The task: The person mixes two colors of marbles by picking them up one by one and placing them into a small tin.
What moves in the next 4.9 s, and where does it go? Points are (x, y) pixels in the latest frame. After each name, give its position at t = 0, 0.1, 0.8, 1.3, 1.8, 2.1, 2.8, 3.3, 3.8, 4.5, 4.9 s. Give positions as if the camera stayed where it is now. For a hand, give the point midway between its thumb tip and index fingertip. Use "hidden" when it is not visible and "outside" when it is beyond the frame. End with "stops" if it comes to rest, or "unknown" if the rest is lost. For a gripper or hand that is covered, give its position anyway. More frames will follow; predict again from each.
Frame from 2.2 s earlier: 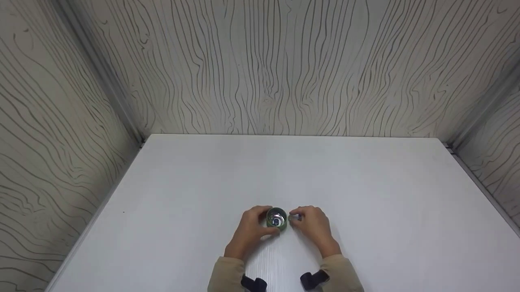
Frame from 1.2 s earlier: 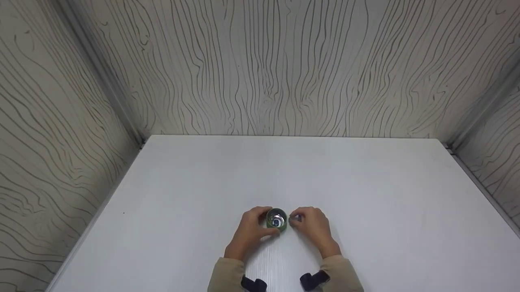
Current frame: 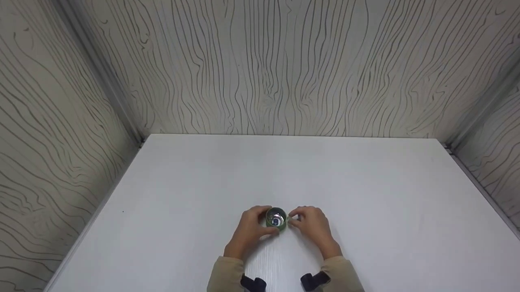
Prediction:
right hand: (295, 226) (295, 226) (297, 222) (297, 221) (296, 222) (295, 222) (293, 221) (291, 221) (290, 222) (304, 217) (309, 215)

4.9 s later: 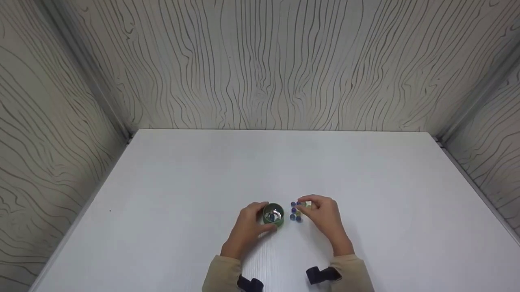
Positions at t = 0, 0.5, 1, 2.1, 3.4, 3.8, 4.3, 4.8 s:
right hand: (303, 211) (319, 213) (321, 218) (319, 221) (319, 222) (320, 220) (319, 218) (316, 217)

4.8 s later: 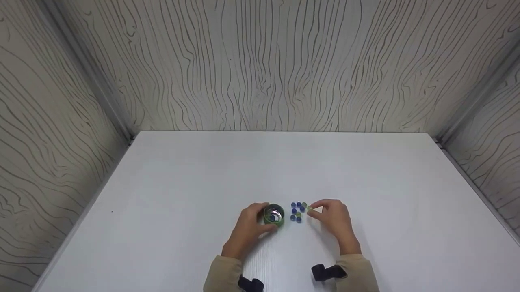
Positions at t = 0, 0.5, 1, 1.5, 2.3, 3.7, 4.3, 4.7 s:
yellow-green glass marble: (310, 208) (307, 208) (304, 208) (301, 208) (296, 208) (287, 210) stops
right hand: (317, 218) (313, 217) (309, 216) (306, 216) (301, 216) (292, 218) (290, 220) (288, 220)

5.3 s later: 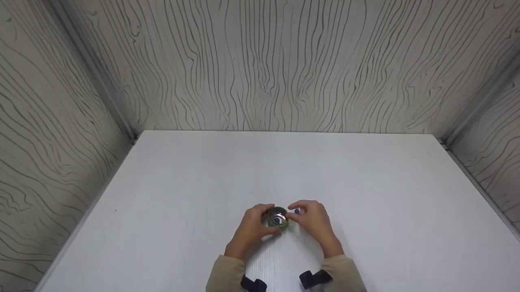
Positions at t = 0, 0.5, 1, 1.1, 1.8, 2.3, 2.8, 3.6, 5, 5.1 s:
right hand: (293, 219) (296, 217) (302, 215) (306, 214) (321, 212) stops

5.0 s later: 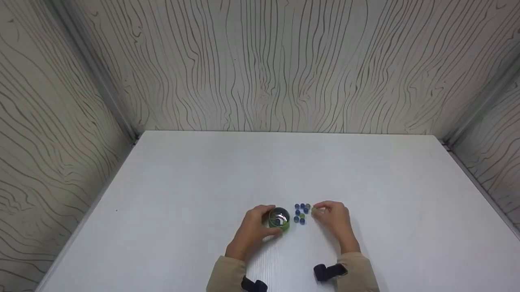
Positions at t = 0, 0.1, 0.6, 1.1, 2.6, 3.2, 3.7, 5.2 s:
yellow-green glass marble: (314, 210) (314, 210) (314, 208) (314, 208) (307, 207) (304, 207) (302, 208) (290, 211)
right hand: (320, 216) (320, 216) (320, 215) (320, 215) (312, 213) (309, 214) (305, 215) (295, 218)

